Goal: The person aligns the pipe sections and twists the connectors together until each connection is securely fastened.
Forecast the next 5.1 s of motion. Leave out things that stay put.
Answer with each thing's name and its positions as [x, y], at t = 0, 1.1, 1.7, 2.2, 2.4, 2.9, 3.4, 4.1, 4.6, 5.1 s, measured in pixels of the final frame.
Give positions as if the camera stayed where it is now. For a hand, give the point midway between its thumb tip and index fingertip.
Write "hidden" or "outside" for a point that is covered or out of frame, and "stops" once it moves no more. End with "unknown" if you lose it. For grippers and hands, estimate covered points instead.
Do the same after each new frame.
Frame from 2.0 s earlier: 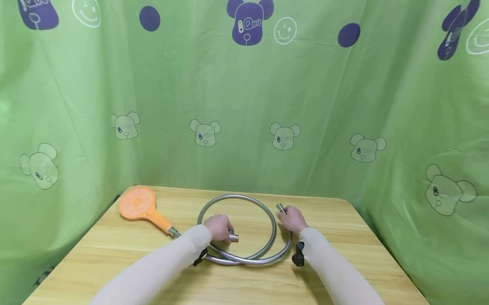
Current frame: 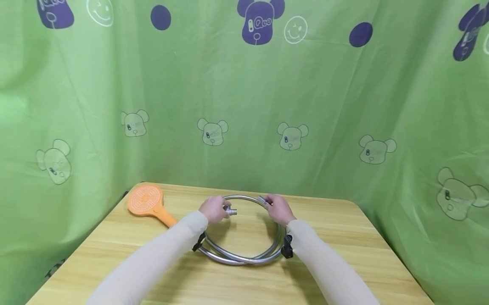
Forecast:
right hand: [276, 203] [259, 206] [255, 207] [253, 207] [252, 207] [249, 209] [250, 208] [249, 205] stops

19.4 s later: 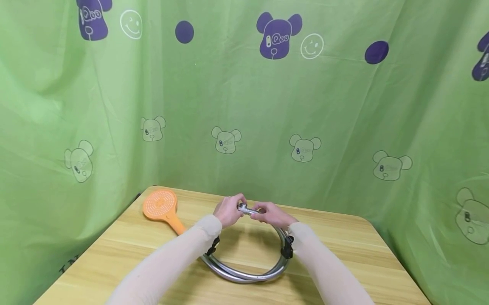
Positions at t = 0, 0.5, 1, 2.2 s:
small chrome valve fitting: [242, 208] [249, 203] [260, 200] [278, 209]
right hand: [262, 215] [269, 212] [278, 210] [294, 220]

